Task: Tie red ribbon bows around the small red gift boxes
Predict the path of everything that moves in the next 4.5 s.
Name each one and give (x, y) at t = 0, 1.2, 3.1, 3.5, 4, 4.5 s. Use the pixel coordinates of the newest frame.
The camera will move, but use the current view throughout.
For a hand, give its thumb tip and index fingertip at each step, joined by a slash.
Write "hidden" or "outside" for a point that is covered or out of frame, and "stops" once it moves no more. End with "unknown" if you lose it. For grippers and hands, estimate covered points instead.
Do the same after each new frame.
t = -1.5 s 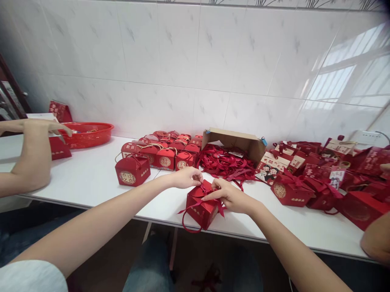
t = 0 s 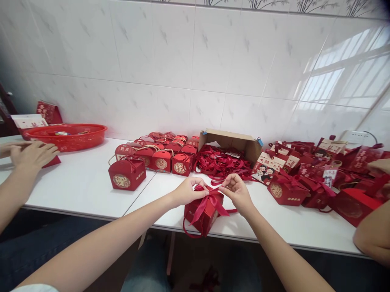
small red gift box with ribbon bow: (203, 212) (201, 213) hidden (301, 165) stops
red satin ribbon: hidden hidden (237, 204) (237, 204) (237, 204) (216, 189)
left hand: (210, 193)/(205, 195) (211, 198)/(207, 197) (186, 206)/(187, 195) (186, 205)/(187, 195) (193, 213)/(192, 195) (215, 193)/(212, 182)
right hand: (219, 188)/(226, 182) (225, 191)/(236, 190) unknown

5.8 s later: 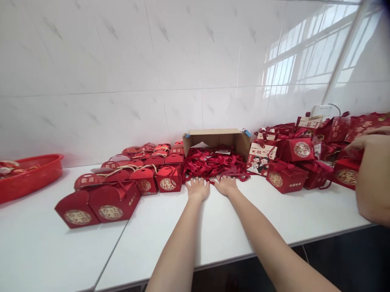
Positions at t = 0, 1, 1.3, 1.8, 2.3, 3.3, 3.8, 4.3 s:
small red gift box with cord handle: (169, 178) (168, 176) (170, 178) (175, 175) (189, 180) stops
red satin ribbon: (212, 180) (209, 181) (207, 185) (229, 146) (223, 175) (204, 194) stops
left hand: (209, 181)/(202, 178) (170, 187)/(170, 178) (167, 179)/(164, 173) (170, 178)/(168, 170) (176, 187)/(173, 171) (180, 192)/(181, 176) stops
right hand: (213, 179)/(217, 177) (213, 181)/(215, 180) (203, 185)/(205, 185) (256, 111)/(255, 115) (215, 155)/(224, 160) (198, 166)/(209, 168) (199, 165)/(204, 168) (196, 162)/(202, 168)

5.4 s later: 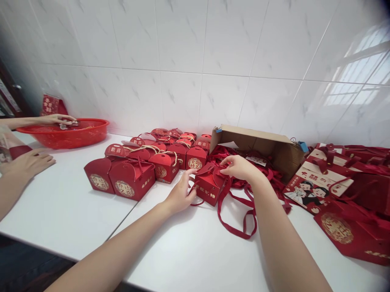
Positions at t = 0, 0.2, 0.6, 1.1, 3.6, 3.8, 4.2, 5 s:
small red gift box with cord handle: (210, 184) (210, 184) (210, 184) (210, 186) (212, 193) (212, 191) (211, 191) (212, 196)
red satin ribbon: (223, 213) (223, 213) (223, 213) (223, 214) (258, 211) (241, 180) (228, 194) (231, 195)
left hand: (195, 189)/(198, 172) (195, 189)/(198, 172) (194, 189)/(198, 172) (195, 188)/(197, 171) (199, 187)/(205, 173) (198, 185)/(202, 170) (199, 185)/(201, 170) (200, 190)/(206, 176)
right hand: (221, 173)/(221, 167) (219, 173)/(218, 169) (220, 174)/(217, 170) (217, 173)/(219, 173) (290, 132)/(296, 124) (238, 143)/(238, 135) (214, 165)/(213, 158) (210, 167)/(207, 160)

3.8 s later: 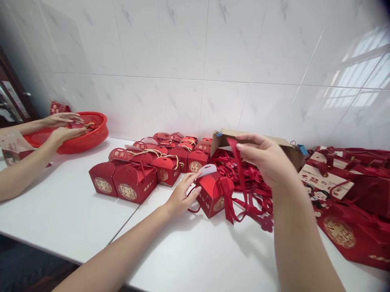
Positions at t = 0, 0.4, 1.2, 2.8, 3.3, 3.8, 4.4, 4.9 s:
small red gift box with cord handle: (213, 194) (212, 195) (213, 199) (210, 201) (210, 196) (215, 198) (224, 198) (216, 196)
red satin ribbon: (241, 182) (229, 197) (232, 198) hidden (184, 167) (233, 172) (200, 171) (235, 169)
right hand: (237, 147)/(237, 139) (215, 168)/(214, 162) (211, 170)/(209, 164) (228, 195)/(220, 179) (231, 161)/(245, 171) (244, 144)/(258, 158) (240, 145)/(255, 158) (270, 128)/(269, 133)

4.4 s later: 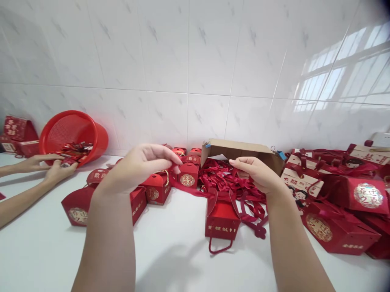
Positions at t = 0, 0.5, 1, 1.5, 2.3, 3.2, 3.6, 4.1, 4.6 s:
small red gift box with cord handle: (222, 217) (214, 216) (195, 247) (203, 229) (208, 233) stops
red satin ribbon: (195, 191) (229, 186) (220, 199) (218, 197) (205, 190) (215, 175) (208, 175) stops
left hand: (175, 163)/(181, 165) (177, 147)/(180, 142) (184, 144)/(184, 130) (204, 147)/(201, 139) (203, 146)/(195, 126) (217, 163)/(212, 144) (208, 158)/(209, 147) (213, 160)/(210, 151) (214, 154)/(211, 153)
right hand: (230, 161)/(245, 171) (255, 144)/(255, 148) (248, 152)/(237, 148) (234, 157)/(231, 148) (230, 154)/(226, 152) (223, 160)/(217, 158) (224, 168)/(210, 173) (224, 165)/(211, 166) (220, 165)/(211, 162)

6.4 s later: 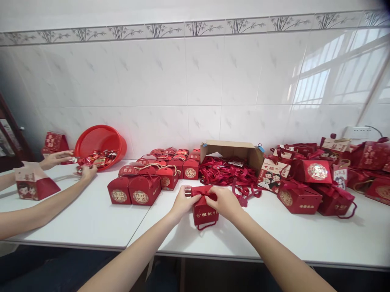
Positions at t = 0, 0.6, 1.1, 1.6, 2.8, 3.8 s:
small red gift box with cord handle: (205, 208) (206, 215) (208, 219) (209, 223) (218, 218) (219, 229)
red satin ribbon: (203, 191) (207, 198) (208, 205) (217, 204) (219, 199) (217, 198)
left hand: (202, 194)/(192, 189) (202, 200)/(189, 206) (191, 205)/(182, 213) (213, 198)/(208, 197) (214, 202)/(210, 195) (225, 184)/(222, 181)
right hand: (207, 197)/(209, 199) (217, 195)/(224, 201) (221, 202)/(233, 210) (222, 203)/(214, 195) (224, 192)/(221, 195) (215, 202)/(215, 207)

